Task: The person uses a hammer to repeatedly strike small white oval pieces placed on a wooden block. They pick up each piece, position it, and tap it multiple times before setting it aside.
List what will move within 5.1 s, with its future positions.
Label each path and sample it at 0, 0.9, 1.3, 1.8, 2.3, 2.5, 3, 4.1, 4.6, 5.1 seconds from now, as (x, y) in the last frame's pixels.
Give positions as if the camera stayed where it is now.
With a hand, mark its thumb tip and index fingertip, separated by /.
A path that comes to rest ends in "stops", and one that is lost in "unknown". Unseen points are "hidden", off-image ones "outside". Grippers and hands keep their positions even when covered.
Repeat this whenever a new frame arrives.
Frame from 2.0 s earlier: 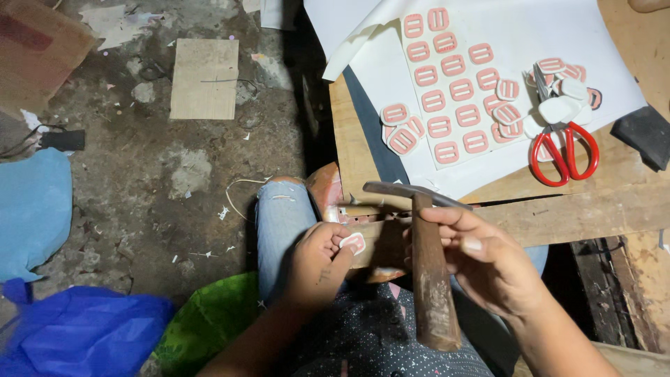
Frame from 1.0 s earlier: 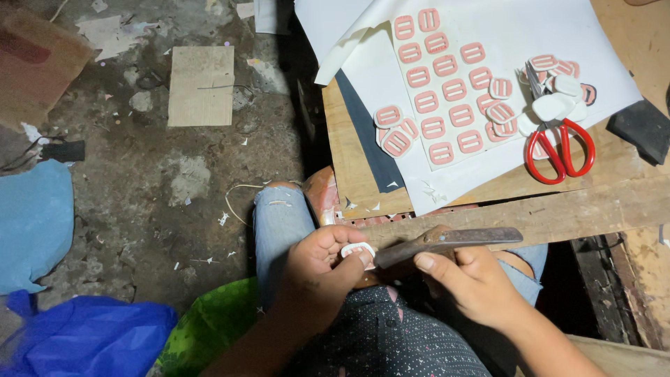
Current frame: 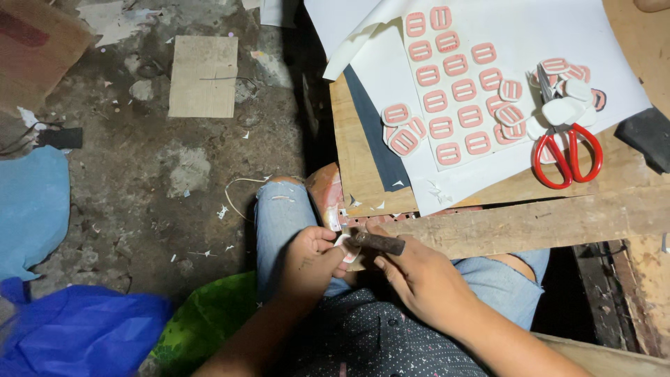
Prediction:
wooden-handled hammer: (375, 249) (375, 243) (382, 249) (380, 257) (380, 257) (384, 267) (416, 251) (399, 245) (404, 245) (403, 219)
small white and pink oval piece: (347, 248) (347, 249) (343, 248) (342, 248) (344, 247) (341, 247) (338, 235) (429, 213) (496, 120) (496, 120)
left hand: (342, 248)/(337, 237) (349, 248)/(339, 244) (345, 249)/(339, 240) (334, 253)/(330, 229) (336, 252)/(333, 234) (338, 249)/(337, 237) (339, 241)/(336, 232) (387, 259)/(381, 230) (355, 270)/(354, 219) (348, 236)/(355, 186)
right hand: (381, 264)/(373, 231) (390, 275)/(384, 242) (393, 280)/(385, 251) (391, 284)/(389, 268) (393, 286)/(385, 258) (396, 291)/(385, 252) (417, 278)/(421, 248) (436, 221)/(437, 205) (433, 271)/(423, 208) (433, 241)/(424, 187)

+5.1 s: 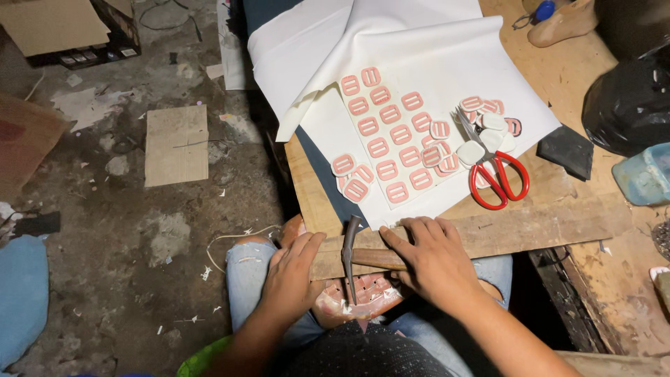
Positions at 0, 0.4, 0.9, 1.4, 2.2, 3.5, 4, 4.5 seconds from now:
wooden-handled hammer: (368, 258) (368, 262) (365, 261) (371, 257) (390, 261) (320, 216) (320, 203) (324, 204)
small white and pink oval piece: (356, 190) (356, 190) (356, 190) (357, 189) (304, 245) (317, 256) stops
left hand: (322, 282)/(320, 232) (320, 275)/(320, 237) (326, 286)/(322, 243) (351, 199)/(336, 182) (308, 237)/(310, 225) (318, 248)/(319, 245) stops
right hand: (400, 274)/(381, 225) (387, 280)/(385, 231) (388, 281)/(380, 232) (385, 276)/(384, 228) (431, 289)/(423, 257) (338, 248)/(352, 232) (334, 238)/(349, 222) (339, 243)/(352, 224)

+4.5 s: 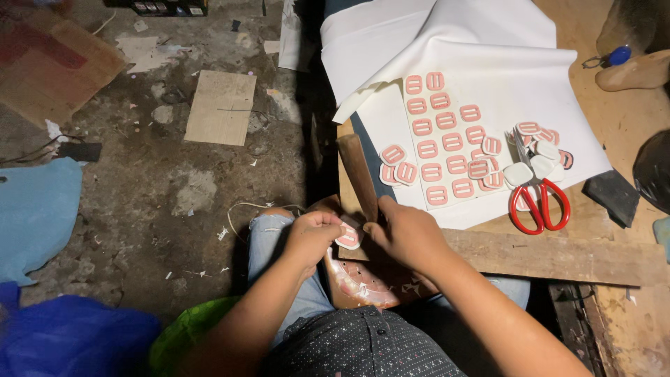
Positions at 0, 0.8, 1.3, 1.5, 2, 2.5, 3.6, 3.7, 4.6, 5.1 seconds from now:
wooden-handled hammer: (363, 191) (348, 183) (349, 188) (342, 189) (347, 188) (356, 194) (354, 202) (354, 196) (351, 206) (354, 203)
right hand: (369, 229)/(385, 215) (362, 217)/(370, 198) (364, 223)/(375, 209) (361, 222)/(371, 209) (362, 223)/(375, 209) (366, 231)/(379, 219) (371, 235)/(385, 224) (369, 231)/(382, 219) (370, 237)/(383, 224) (371, 236)/(385, 224)

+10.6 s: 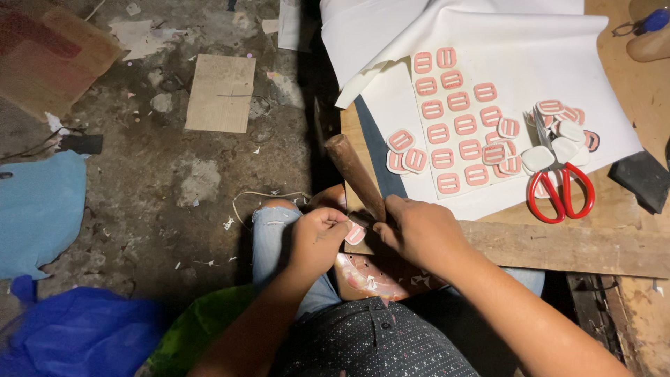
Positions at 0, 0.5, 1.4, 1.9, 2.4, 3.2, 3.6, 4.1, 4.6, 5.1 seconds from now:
wooden-handled hammer: (362, 188) (359, 195) (345, 179) (352, 203) (347, 188) (349, 190) (360, 196) (362, 200) (367, 197) (356, 201)
right hand: (378, 227)/(393, 214) (376, 231)/(392, 220) (367, 216)/(377, 203) (374, 231)/(386, 217) (376, 223)/(385, 209) (375, 225)/(387, 212) (375, 231)/(389, 220) (381, 234)/(396, 220) (379, 233)/(395, 221) (378, 233)/(390, 219)

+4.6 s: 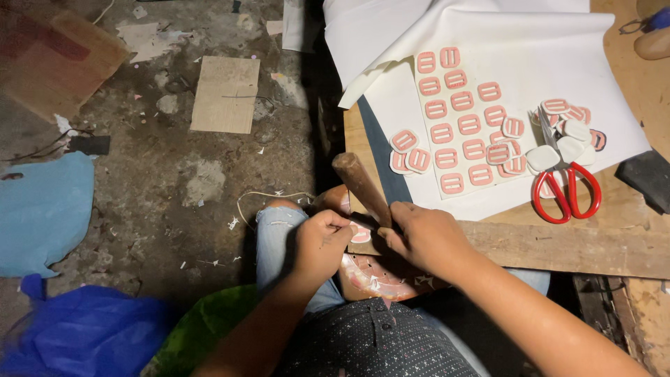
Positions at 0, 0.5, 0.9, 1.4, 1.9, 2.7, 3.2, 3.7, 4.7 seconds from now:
wooden-handled hammer: (370, 197) (359, 201) (492, 234) (447, 251) (389, 235) (386, 228) (380, 233) (392, 218) (399, 241)
left hand: (352, 229)/(351, 226) (353, 231)/(351, 229) (350, 235)/(347, 224) (350, 231)/(347, 221) (359, 234)/(345, 221) (361, 233)/(342, 217) (363, 232)/(337, 216) (356, 234)/(349, 215) (348, 233)/(342, 228)
right hand: (382, 233)/(398, 221) (381, 233)/(393, 220) (447, 231)/(456, 211) (447, 245)/(442, 222) (391, 256)/(388, 226) (388, 255)/(385, 231) (377, 248)/(367, 206) (395, 242)/(392, 215) (396, 266)/(393, 247)

